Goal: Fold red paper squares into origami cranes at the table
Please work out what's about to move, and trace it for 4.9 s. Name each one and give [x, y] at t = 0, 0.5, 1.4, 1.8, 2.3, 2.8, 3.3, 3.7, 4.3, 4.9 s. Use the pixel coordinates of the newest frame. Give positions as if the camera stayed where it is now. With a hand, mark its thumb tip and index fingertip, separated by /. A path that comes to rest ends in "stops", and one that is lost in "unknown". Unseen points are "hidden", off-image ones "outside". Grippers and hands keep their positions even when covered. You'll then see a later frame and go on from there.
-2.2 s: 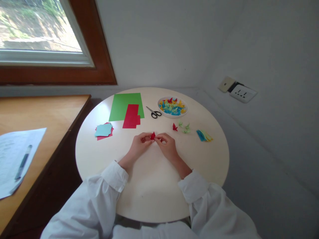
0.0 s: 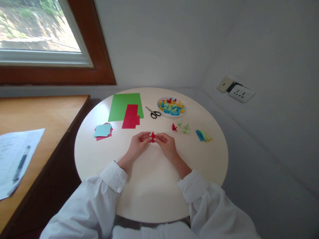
left hand: [153, 138]/[152, 134] [152, 140]/[152, 140] [151, 140]/[150, 138] [151, 140]/[153, 137] [150, 139]/[152, 138] [151, 138]/[152, 137] [152, 139]/[152, 137] [152, 139]/[153, 139] stops

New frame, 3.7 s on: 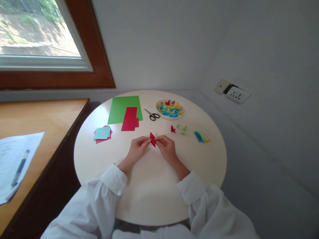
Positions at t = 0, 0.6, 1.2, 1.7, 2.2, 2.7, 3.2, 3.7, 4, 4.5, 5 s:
left hand: [151, 141]/[153, 141] [152, 142]/[151, 142] [152, 141]/[151, 143] [154, 143]/[154, 147] [155, 147]/[156, 151] [155, 148]/[155, 152] [150, 140]/[150, 137] [152, 141]/[152, 139] stops

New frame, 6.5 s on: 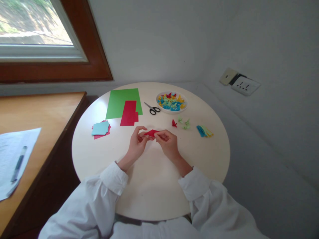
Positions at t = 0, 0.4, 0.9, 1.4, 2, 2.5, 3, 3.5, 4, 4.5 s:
partly folded red origami paper: [152, 133] [151, 133] [151, 134] [149, 136] [150, 138] [148, 138] [148, 140] [148, 141] [149, 138] [151, 134]
left hand: [151, 135]/[146, 130] [153, 135]/[152, 134] [153, 135]/[152, 136] [153, 138]/[152, 139] [153, 137]/[149, 138] [152, 135]/[151, 134] [150, 137]/[153, 137] stops
right hand: [154, 135]/[155, 135] [153, 136]/[154, 137] [152, 136]/[156, 137] [153, 136]/[153, 131] [153, 137]/[154, 134] [150, 140]/[150, 137] [149, 142]/[149, 140] [149, 141]/[149, 141] [152, 138]/[151, 139] [154, 136]/[152, 136]

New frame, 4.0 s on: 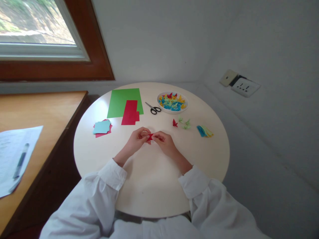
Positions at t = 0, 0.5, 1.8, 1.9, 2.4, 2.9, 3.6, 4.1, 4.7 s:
left hand: [153, 136]/[151, 135] [155, 136]/[152, 137] [153, 134]/[151, 136] [154, 134]/[151, 136] [154, 134]/[146, 135] [153, 135]/[147, 130] [152, 135]/[148, 132] [153, 135]/[152, 139] [155, 136]/[151, 141]
right hand: [152, 138]/[152, 139] [154, 135]/[153, 135] [154, 135]/[153, 135] [154, 135]/[153, 135] [154, 135]/[154, 135] [156, 135]/[156, 136] [154, 136]/[158, 136] [153, 137]/[158, 135] [152, 137]/[153, 135]

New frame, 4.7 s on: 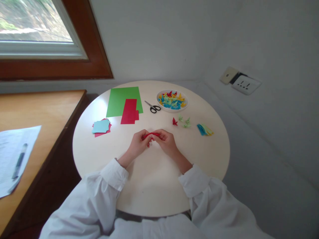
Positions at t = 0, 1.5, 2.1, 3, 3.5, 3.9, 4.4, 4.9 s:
left hand: [155, 135]/[151, 140] [156, 136]/[152, 133] [155, 134]/[151, 134] [154, 135]/[152, 135] [154, 135]/[151, 134] [154, 134]/[150, 134] [154, 133]/[153, 130] [154, 134]/[154, 133]
right hand: [152, 136]/[152, 134] [154, 135]/[153, 135] [154, 135]/[154, 134] [154, 135]/[154, 135] [155, 135]/[155, 135] [154, 134]/[159, 132] [155, 133]/[160, 131] [155, 134]/[157, 133]

